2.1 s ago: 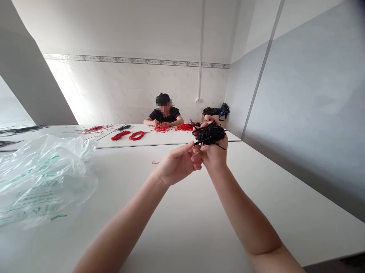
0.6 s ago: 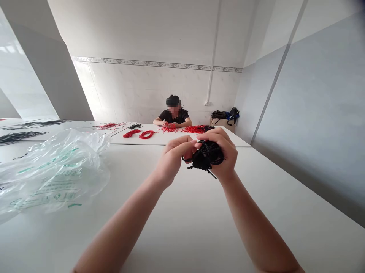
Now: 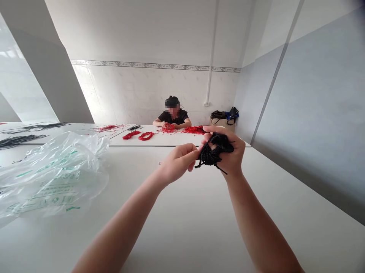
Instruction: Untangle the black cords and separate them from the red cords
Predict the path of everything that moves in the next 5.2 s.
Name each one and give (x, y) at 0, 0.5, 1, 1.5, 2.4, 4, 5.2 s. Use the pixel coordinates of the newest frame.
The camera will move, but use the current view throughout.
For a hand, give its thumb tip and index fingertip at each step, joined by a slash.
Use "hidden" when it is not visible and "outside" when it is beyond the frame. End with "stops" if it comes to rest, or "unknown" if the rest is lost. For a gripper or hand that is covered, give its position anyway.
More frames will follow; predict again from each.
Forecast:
bundle of black cords: (213, 150) (205, 144) (199, 155) (199, 162) (205, 171) (213, 164) (199, 167)
left hand: (203, 152)/(195, 162) (188, 153)/(191, 141) (191, 157)/(191, 140) (208, 170)/(200, 160) (207, 152)/(212, 156) (187, 164)/(191, 156) (189, 152)/(184, 132)
right hand: (207, 141)/(205, 131) (202, 137)/(207, 138) (197, 152)/(199, 131) (207, 160)/(191, 143) (200, 134)/(206, 122) (235, 157)/(202, 140) (196, 136)/(194, 145)

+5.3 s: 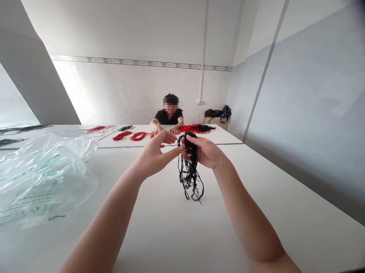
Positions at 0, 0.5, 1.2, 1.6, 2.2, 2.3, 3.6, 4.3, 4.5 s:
bundle of black cords: (190, 162) (188, 159) (191, 158) (191, 157) (227, 151) (228, 151) (197, 161) (194, 163) (198, 160)
left hand: (184, 148)/(178, 143) (186, 146)/(183, 148) (191, 151)/(184, 154) (182, 136)/(180, 150) (111, 116)/(104, 119) (124, 119)/(119, 121) (200, 155)/(193, 150) (187, 144)/(185, 158) (155, 127)/(151, 132)
right hand: (186, 135)/(184, 142) (186, 135)/(181, 140) (186, 142)/(186, 140) (189, 138)/(189, 136) (228, 121)/(229, 121) (224, 122)/(225, 122) (198, 129)/(193, 142) (197, 132)/(192, 143) (207, 125)/(201, 136)

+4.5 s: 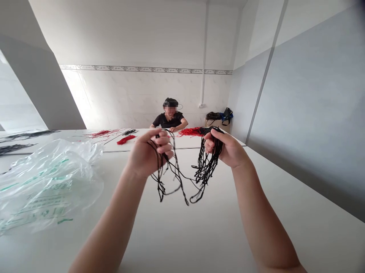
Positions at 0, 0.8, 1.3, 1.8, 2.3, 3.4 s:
bundle of black cords: (204, 163) (203, 162) (198, 166) (205, 156) (199, 145) (189, 170)
left hand: (162, 131)/(159, 136) (201, 157)/(200, 154) (201, 152)/(199, 159) (140, 125)/(133, 133) (123, 127)/(115, 135) (200, 155)/(198, 159)
right hand: (212, 129)/(206, 139) (205, 136)/(198, 139) (197, 139)/(199, 149) (229, 121)/(222, 125) (259, 115)/(255, 125) (199, 141)/(187, 142)

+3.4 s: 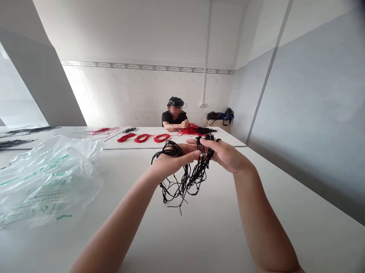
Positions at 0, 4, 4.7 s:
bundle of black cords: (189, 168) (182, 178) (184, 169)
right hand: (200, 139)/(187, 141) (192, 166)/(200, 167) (225, 133)/(221, 140)

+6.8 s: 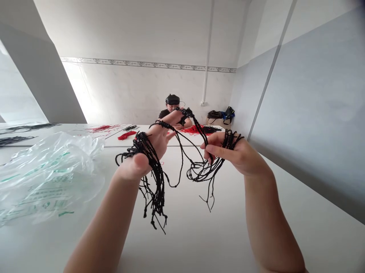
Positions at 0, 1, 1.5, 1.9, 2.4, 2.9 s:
bundle of black cords: (160, 165) (176, 169) (169, 168) (185, 170) (172, 162) (174, 166)
right hand: (205, 148)/(203, 150) (200, 150)/(183, 138) (197, 170)/(184, 144) (205, 148)/(194, 165) (194, 147)/(183, 147) (181, 164)/(186, 161)

